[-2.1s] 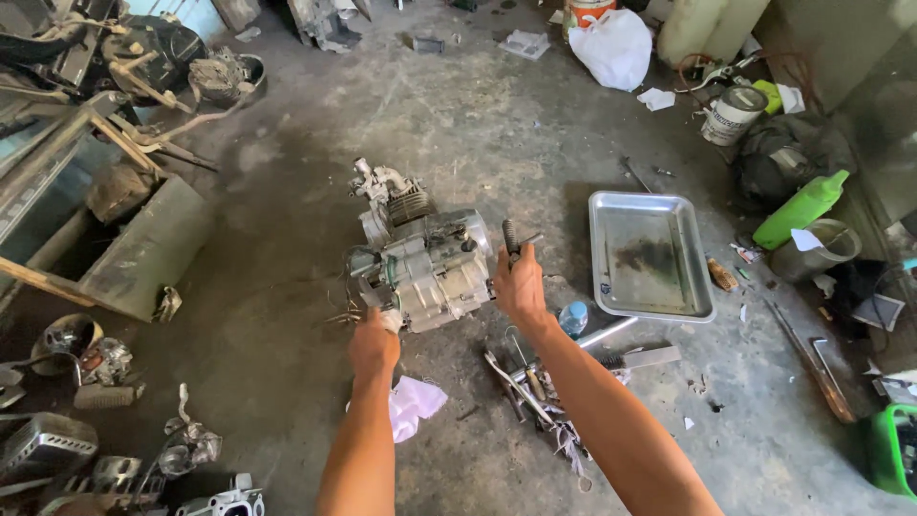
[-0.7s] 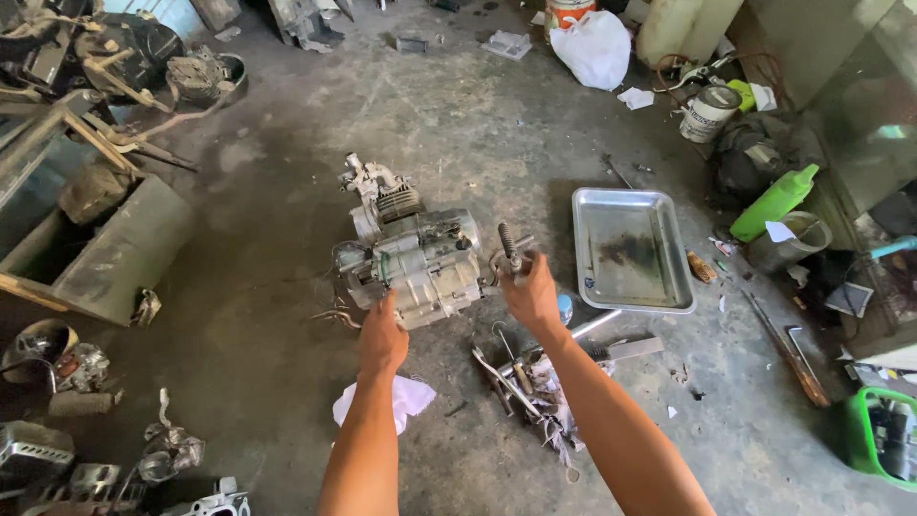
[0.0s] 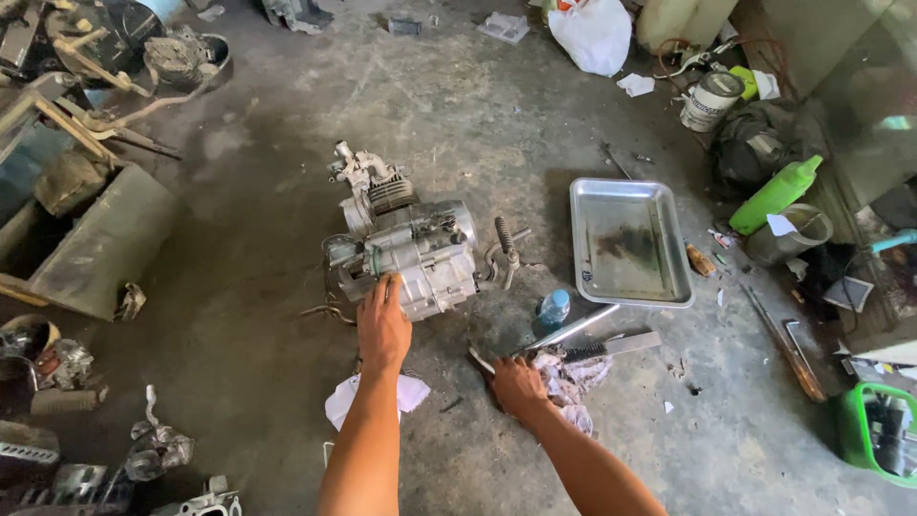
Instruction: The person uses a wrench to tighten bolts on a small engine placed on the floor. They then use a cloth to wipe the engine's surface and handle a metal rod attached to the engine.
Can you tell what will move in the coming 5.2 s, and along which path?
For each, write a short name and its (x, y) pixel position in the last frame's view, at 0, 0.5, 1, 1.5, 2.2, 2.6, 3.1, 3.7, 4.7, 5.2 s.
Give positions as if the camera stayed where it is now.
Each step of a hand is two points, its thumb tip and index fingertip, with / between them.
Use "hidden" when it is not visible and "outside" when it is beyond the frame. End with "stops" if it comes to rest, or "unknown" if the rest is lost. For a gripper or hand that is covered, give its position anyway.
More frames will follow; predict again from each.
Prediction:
T-handle socket wrench: (565, 333) (565, 333) (551, 335) (509, 361) (471, 350) (453, 364) (455, 371) (462, 402) (433, 337) (433, 337)
small white wiping cloth: hidden hidden (406, 294) (406, 290) (388, 300) (386, 303) (383, 306) (389, 308) (382, 314) (377, 357)
bunch of metal hand tools: (510, 376) (576, 395) (571, 405) (565, 417) stops
left hand: (398, 313)/(398, 277) (400, 311)/(400, 278) (403, 303)/(398, 284) (403, 301)/(400, 287) (382, 309)/(378, 295) (376, 313)/(372, 300) (376, 313)/(368, 300) (383, 314)/(373, 297) (373, 321)/(368, 310) (364, 369)/(359, 364)
right hand: (495, 381)/(498, 365) (570, 369)/(579, 363) (538, 360)/(528, 344) (486, 378)/(485, 363) (475, 371)/(487, 364) (454, 373)/(459, 354) (461, 387)/(468, 380) (459, 409)/(475, 403) (440, 352)/(439, 342) (487, 237)/(502, 229)

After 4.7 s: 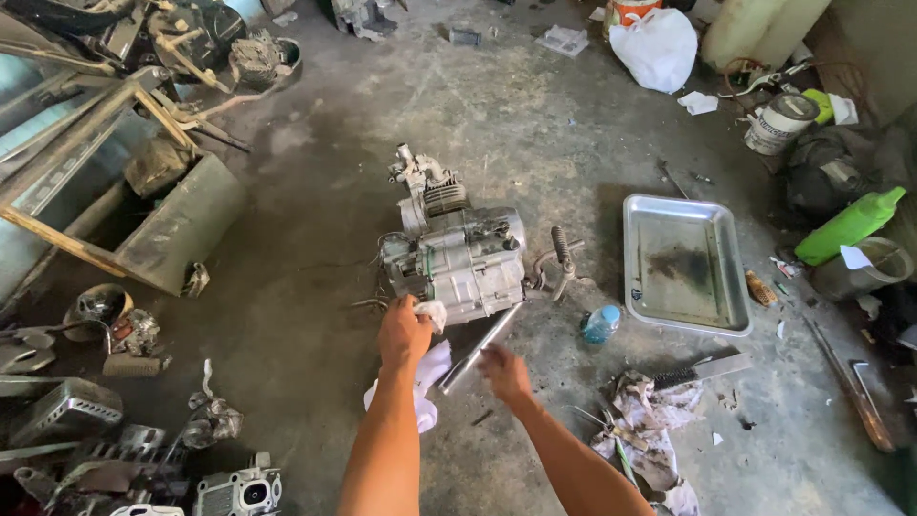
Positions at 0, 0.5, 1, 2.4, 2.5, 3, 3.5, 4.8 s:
small motorcycle engine: (463, 262) (463, 256) (463, 254) (460, 243) (458, 240) (450, 234) stops
small white wiping cloth: (431, 312) (419, 355) (408, 360) (389, 325) stops
left hand: (423, 318)/(418, 308) (407, 366)/(401, 360) (418, 378)/(393, 381) (399, 338)/(359, 337) (393, 338)/(354, 333) (400, 340)/(361, 339) (397, 337)/(360, 331) (397, 367)/(355, 333)
right hand: (484, 356)/(483, 346) (545, 244)/(561, 237) (557, 235)/(558, 223) (564, 201)/(560, 193) (564, 193)/(556, 179) (537, 165)/(530, 161) (524, 159)/(520, 152) (527, 165)/(519, 158)

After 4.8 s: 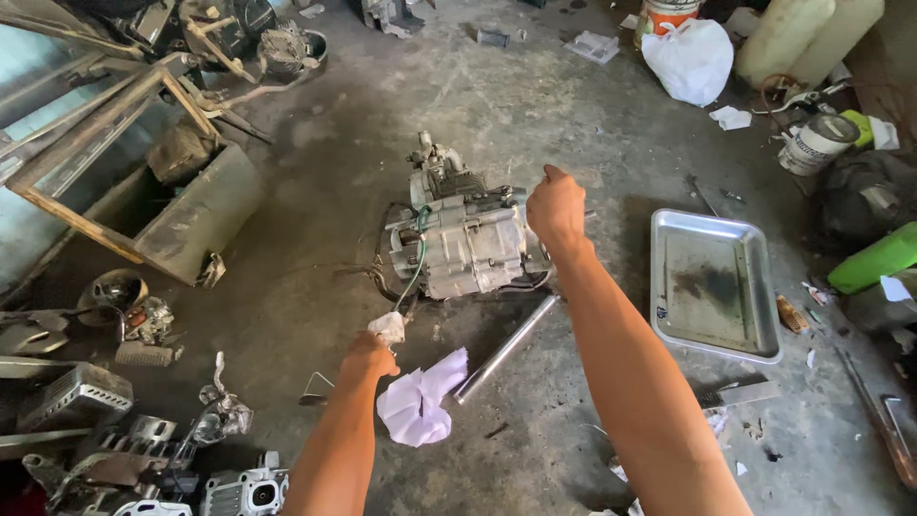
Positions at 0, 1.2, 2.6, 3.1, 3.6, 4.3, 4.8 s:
small motorcycle engine: (464, 238) (468, 253) (461, 274) (459, 280) (448, 282) (449, 277) (448, 284)
small white wiping cloth: (387, 327) (385, 329) (393, 369) (370, 362) (406, 319) (412, 305) (407, 286)
left hand: (397, 374)/(356, 336) (370, 365)/(359, 340) (402, 380)/(368, 379) (364, 370)/(356, 374) (392, 324)/(399, 313) (398, 312)/(402, 297) (394, 296)/(394, 284)
right hand: (543, 178)/(535, 169) (556, 226)/(567, 213) (547, 269)/(546, 249) (519, 310)/(523, 284) (455, 370)/(489, 325) (484, 373)/(493, 382) (470, 394)/(477, 403)

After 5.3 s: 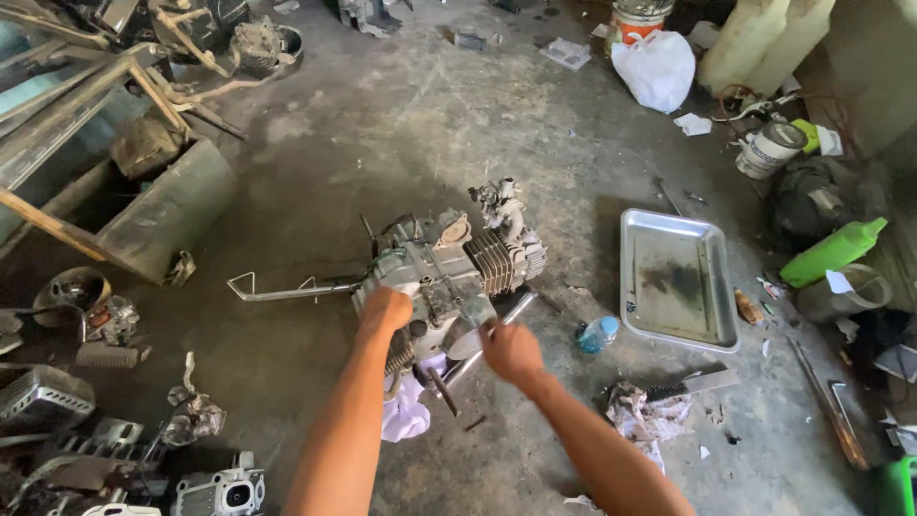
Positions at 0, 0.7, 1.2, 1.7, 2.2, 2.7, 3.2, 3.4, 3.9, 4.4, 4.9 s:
small white wiping cloth: (405, 291) (415, 286) (416, 286) (409, 268) (405, 264) (415, 251) (465, 288) (474, 292) (458, 263) (447, 248) (437, 263)
left hand: (396, 297)/(391, 300) (416, 296)/(392, 304) (417, 295)/(385, 294) (405, 277)/(388, 273) (396, 268)/(391, 260) (408, 256)/(407, 240) (481, 295)/(480, 292) (464, 291)/(463, 283) (413, 261)/(395, 241) (413, 260)/(404, 240) (409, 258)/(403, 243)
right hand: (478, 333)/(485, 334) (510, 217)/(527, 193) (502, 217)/(519, 207) (521, 238)/(544, 227) (529, 266)/(558, 261) (517, 287)/(523, 277) (457, 314)/(464, 290) (478, 301)/(483, 307) (451, 268)/(450, 259) (434, 258)/(434, 253) (430, 273)/(427, 266)

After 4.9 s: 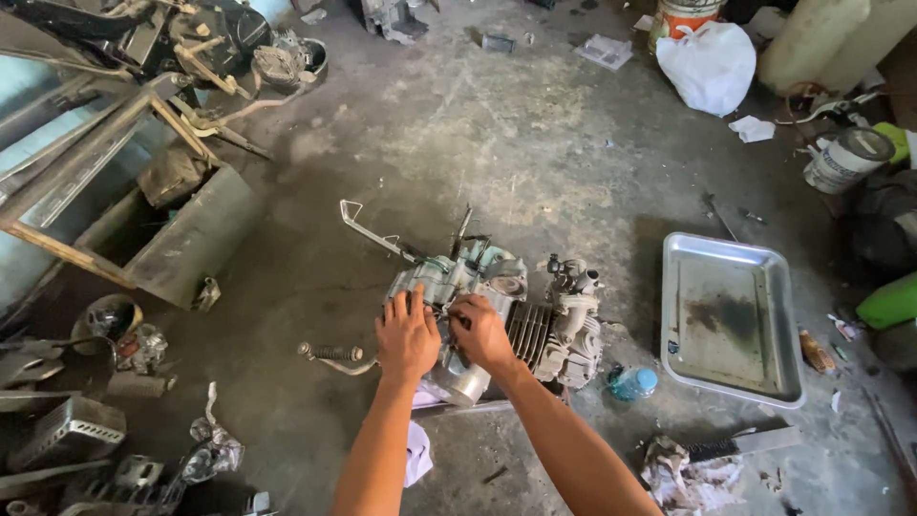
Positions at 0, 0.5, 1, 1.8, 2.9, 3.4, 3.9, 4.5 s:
small white wiping cloth: (458, 310) (479, 294) (482, 301) (477, 301) (472, 296) (476, 296) (493, 298) (491, 300)
right hand: (452, 322)/(448, 312) (458, 309)/(454, 306) (481, 315)/(481, 317) (461, 323)/(453, 316) (458, 311)/(456, 302) (464, 309)/(463, 297) (488, 312)/(490, 305) (484, 314)/(490, 307)

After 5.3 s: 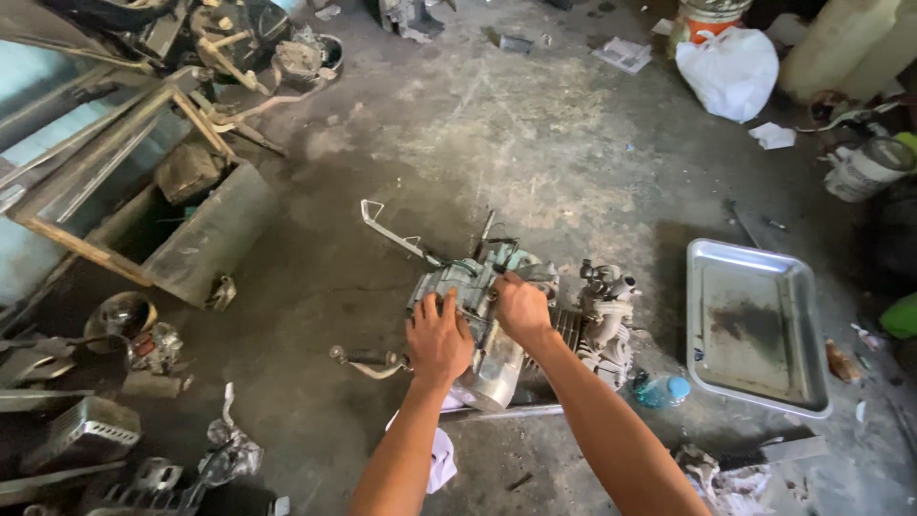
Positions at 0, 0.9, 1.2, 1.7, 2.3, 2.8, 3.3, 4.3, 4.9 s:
right hand: (505, 296)/(497, 294) (499, 299)/(494, 284) (499, 278)/(492, 260) (497, 269)/(485, 266) (509, 281)/(508, 277) (501, 273)/(495, 273) (518, 282)/(517, 283) (507, 282)/(514, 279) (520, 255)/(529, 247)

